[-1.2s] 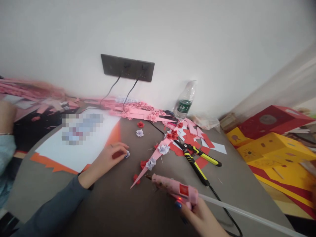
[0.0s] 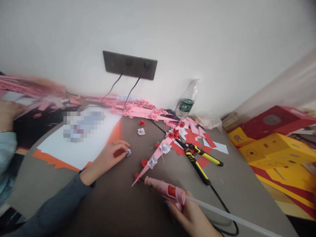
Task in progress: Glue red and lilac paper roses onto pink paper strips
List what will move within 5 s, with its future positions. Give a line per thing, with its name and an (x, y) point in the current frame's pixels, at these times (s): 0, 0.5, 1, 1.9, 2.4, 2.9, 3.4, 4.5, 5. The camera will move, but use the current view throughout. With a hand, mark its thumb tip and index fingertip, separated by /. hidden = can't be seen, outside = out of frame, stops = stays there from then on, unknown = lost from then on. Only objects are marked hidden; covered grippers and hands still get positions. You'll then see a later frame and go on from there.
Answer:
pink hot glue gun: (166, 190) (182, 193) (208, 183) (213, 183) (229, 182) (236, 183) (237, 183) (251, 155) (223, 148)
lilac paper rose: (128, 152) (128, 154) (139, 180) stops
left hand: (126, 151)/(126, 153) (125, 152)/(125, 155) (137, 174)/(138, 183) (137, 173)/(139, 182) (138, 174)/(140, 182) (137, 174)/(141, 181) (138, 175)/(141, 182) stops
right hand: (166, 204)/(161, 192) (177, 204)/(173, 193) (199, 189)/(192, 193) (202, 190)/(194, 189) (218, 187)/(206, 187) (225, 188)/(212, 191) (224, 188)/(210, 187) (238, 160)/(233, 172) (218, 154)/(224, 163)

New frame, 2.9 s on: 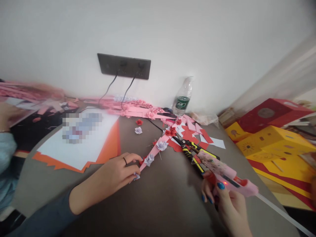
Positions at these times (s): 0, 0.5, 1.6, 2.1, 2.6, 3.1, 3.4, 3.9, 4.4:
pink hot glue gun: (228, 174) (229, 174) (244, 148) (219, 143) (218, 143) stops
lilac paper rose: (138, 130) (138, 130) (138, 130) (138, 130) (138, 130) (138, 130) (138, 130) (138, 131) (156, 133)
left hand: (134, 171)/(138, 178) (135, 172)/(138, 179) (135, 172)/(137, 180) (136, 173)/(136, 180) (135, 172)/(137, 180) (134, 172)/(137, 179) (133, 165)/(136, 168) (137, 129)/(140, 131) (152, 129)/(155, 131)
right hand: (218, 180)/(207, 185) (218, 180)/(205, 181) (232, 154)/(228, 166) (215, 149)/(221, 158) (214, 150)/(217, 154) (213, 150)/(222, 158) (214, 150)/(220, 156) (213, 150)/(215, 153) (213, 150)/(215, 153)

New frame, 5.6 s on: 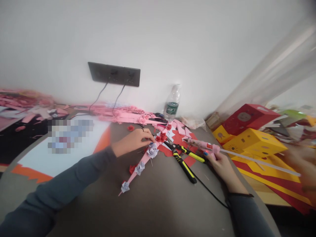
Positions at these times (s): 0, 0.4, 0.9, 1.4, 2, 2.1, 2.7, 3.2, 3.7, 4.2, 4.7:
lilac paper rose: (152, 144) (150, 146) (150, 144) (145, 159) (144, 158) (144, 158) (147, 156) (147, 155) (147, 156) stops
left hand: (151, 141)/(155, 145) (149, 142)/(151, 145) (148, 141)/(150, 144) (142, 155)/(146, 159) (142, 154)/(145, 158) (141, 153)/(144, 157) (145, 153)/(145, 157) (140, 152)/(145, 151) (142, 152)/(144, 155) (136, 144)/(139, 145) (135, 166)/(127, 171)
right hand: (204, 153)/(209, 160) (204, 153)/(210, 160) (204, 153)/(205, 157) (204, 153)/(205, 157) (204, 153)/(205, 157) (204, 153)/(205, 157) (204, 153)/(208, 159) (204, 153)/(205, 156) (204, 153)/(203, 156) (204, 153)/(204, 157) (204, 153)/(206, 158)

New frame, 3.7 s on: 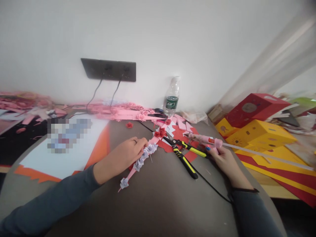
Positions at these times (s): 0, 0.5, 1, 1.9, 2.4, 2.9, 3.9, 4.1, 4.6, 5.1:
pink hot glue gun: (206, 140) (207, 140) (207, 141) (208, 141) (207, 141) (207, 141) (169, 134) (169, 134) (169, 135) (197, 125)
lilac paper rose: (146, 153) (144, 154) (144, 154) (141, 155) (130, 177) (140, 143) (148, 133) (148, 133) (148, 133) (146, 131)
left hand: (141, 149)/(143, 152) (134, 142)/(137, 143) (133, 164)/(126, 169) (138, 151)/(138, 155) (127, 170)/(127, 176) (136, 139)/(136, 143) (146, 132)/(146, 134) (146, 132)/(146, 134) (146, 132)/(145, 134) (144, 130)/(144, 132)
right hand: (205, 148)/(205, 150) (205, 148)/(205, 152) (206, 148)/(208, 152) (206, 148)/(208, 152) (206, 148)/(209, 154) (206, 147)/(208, 153) (170, 138)/(185, 147) (169, 138)/(185, 146) (169, 139)/(187, 146) (194, 131)/(208, 147)

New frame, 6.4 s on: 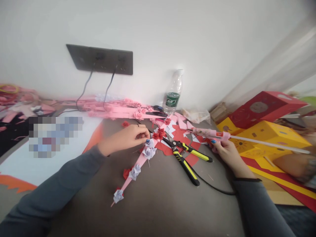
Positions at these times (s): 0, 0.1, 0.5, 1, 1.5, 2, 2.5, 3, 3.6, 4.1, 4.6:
lilac paper rose: (150, 143) (150, 143) (150, 143) (150, 143) (148, 134) (142, 126) (144, 132) (144, 132) (144, 134) (141, 127) (140, 126)
left hand: (147, 139)/(147, 143) (147, 138)/(146, 142) (147, 139)/(146, 143) (146, 139)/(145, 143) (145, 132)/(144, 133) (140, 125)/(144, 125) (143, 130)/(144, 131) (142, 130)/(142, 131) (141, 134)/(141, 134) (142, 129)/(140, 131) (139, 127)/(138, 127)

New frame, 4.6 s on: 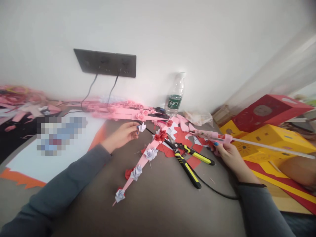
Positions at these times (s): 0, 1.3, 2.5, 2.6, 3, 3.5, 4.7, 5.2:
pink hot glue gun: (216, 137) (216, 137) (215, 136) (214, 136) (215, 137) (215, 137) (208, 142) (207, 141)
lilac paper rose: (142, 127) (139, 133) (151, 145) (151, 145) (152, 146) stops
left hand: (141, 128)/(140, 128) (136, 131)/(138, 134) (148, 137)/(143, 143) (148, 137)/(143, 143) (145, 137)/(142, 145) (148, 141)/(147, 148) (150, 146)/(156, 146) (146, 147)/(153, 145)
right hand: (210, 141)/(213, 151) (210, 141)/(212, 151) (211, 141)/(213, 151) (211, 141)/(212, 151) (211, 141)/(212, 151) (211, 141)/(211, 151) (205, 146)/(206, 147) (206, 147)/(209, 148)

